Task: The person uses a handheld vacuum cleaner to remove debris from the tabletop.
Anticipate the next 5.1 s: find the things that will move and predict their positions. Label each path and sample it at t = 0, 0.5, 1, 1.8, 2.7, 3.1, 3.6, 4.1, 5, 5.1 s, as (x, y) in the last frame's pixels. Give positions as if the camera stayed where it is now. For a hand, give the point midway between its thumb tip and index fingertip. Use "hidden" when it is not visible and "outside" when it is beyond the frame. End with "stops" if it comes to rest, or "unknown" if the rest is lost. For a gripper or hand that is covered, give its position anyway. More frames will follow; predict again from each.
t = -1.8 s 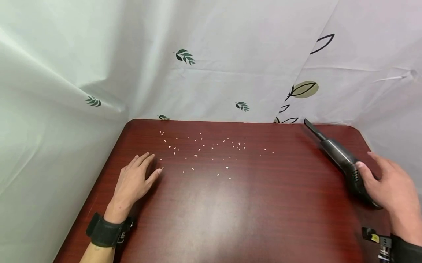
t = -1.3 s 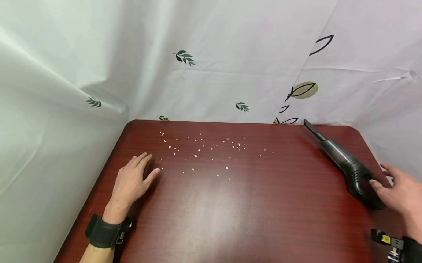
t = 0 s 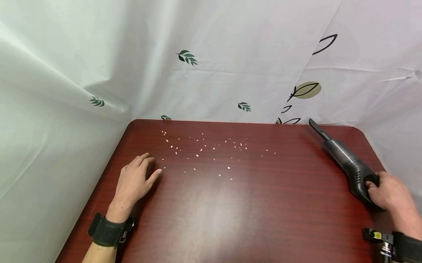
black handheld vacuum cleaner: (351, 164) (350, 164) (346, 160) (323, 158) (277, 173) (263, 178) (252, 185) (250, 186) (249, 190) (250, 190)
left hand: (155, 166) (156, 166) (159, 167) (190, 173) (227, 177) (231, 172) (228, 167) stops
right hand: (385, 182) (383, 181) (382, 176) (348, 170) (299, 182) (287, 187) (275, 195) (272, 196) stops

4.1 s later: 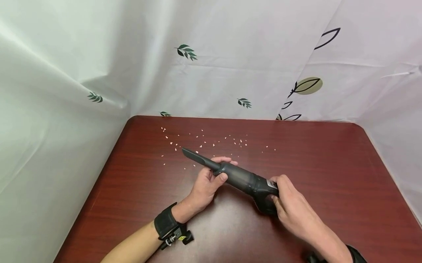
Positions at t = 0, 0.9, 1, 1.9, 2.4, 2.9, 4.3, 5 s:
black handheld vacuum cleaner: (250, 183) (249, 187) (250, 187) (255, 192) (260, 199) (267, 212) stops
left hand: (231, 168) (229, 165) (229, 165) (235, 170) (242, 175) (251, 189) stops
right hand: (272, 193) (270, 193) (271, 192) (273, 193) (277, 198) (289, 215) (285, 214) (283, 215)

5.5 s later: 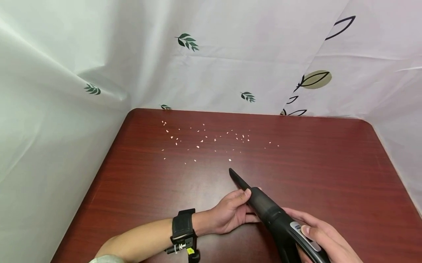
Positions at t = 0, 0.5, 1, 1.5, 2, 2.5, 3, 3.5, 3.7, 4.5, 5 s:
black handheld vacuum cleaner: (274, 216) (275, 215) (272, 209) (268, 203) (267, 196) (267, 192) (269, 195) (273, 197) (275, 196) (286, 194) (292, 194)
left hand: (259, 191) (262, 189) (259, 184) (256, 178) (256, 174) (256, 170) (260, 173) (265, 173) (267, 173) (281, 171) (287, 171)
right hand: (294, 222) (296, 221) (292, 214) (287, 209) (285, 202) (284, 197) (289, 203) (292, 205) (294, 204) (306, 204) (313, 204)

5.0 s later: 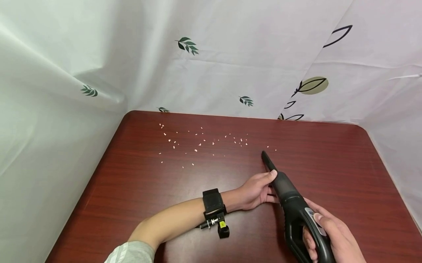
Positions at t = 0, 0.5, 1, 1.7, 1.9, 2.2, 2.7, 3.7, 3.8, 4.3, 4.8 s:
black handheld vacuum cleaner: (291, 198) (294, 197) (294, 194) (300, 197) (301, 197) (300, 195) (289, 191) (278, 184) (277, 184) (273, 183) (270, 181)
left hand: (285, 175) (289, 173) (289, 170) (296, 173) (297, 173) (295, 172) (284, 169) (271, 162) (270, 162) (265, 160) (262, 159)
right hand: (311, 208) (316, 207) (313, 202) (322, 208) (323, 207) (319, 205) (308, 199) (295, 191) (295, 190) (289, 187) (286, 185)

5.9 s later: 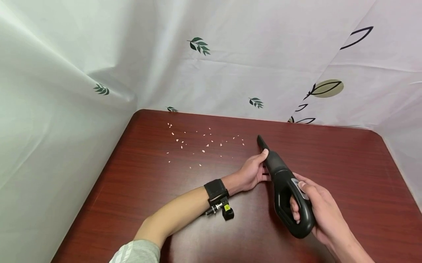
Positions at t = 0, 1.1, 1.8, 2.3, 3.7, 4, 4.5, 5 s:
black handheld vacuum cleaner: (282, 175) (276, 179) (271, 179) (270, 173) (269, 183) (269, 188) (263, 191) (259, 189)
left hand: (275, 152) (268, 156) (263, 156) (261, 151) (258, 161) (256, 166) (252, 169) (246, 168)
right hand: (297, 179) (292, 183) (287, 182) (286, 175) (290, 189) (290, 194) (285, 197) (279, 193)

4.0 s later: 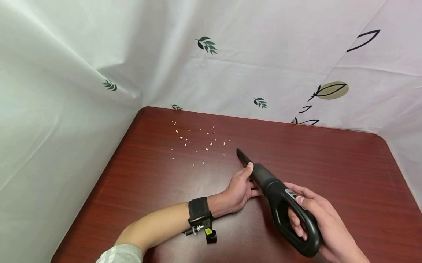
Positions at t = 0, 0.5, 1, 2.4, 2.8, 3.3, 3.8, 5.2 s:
black handheld vacuum cleaner: (272, 187) (266, 189) (262, 188) (258, 178) (256, 176) (253, 174) (250, 172) (245, 181)
left hand: (260, 165) (255, 168) (249, 167) (250, 157) (247, 156) (243, 154) (239, 153) (231, 161)
right hand: (293, 193) (288, 196) (282, 192) (277, 184) (275, 182) (271, 178) (267, 176) (263, 184)

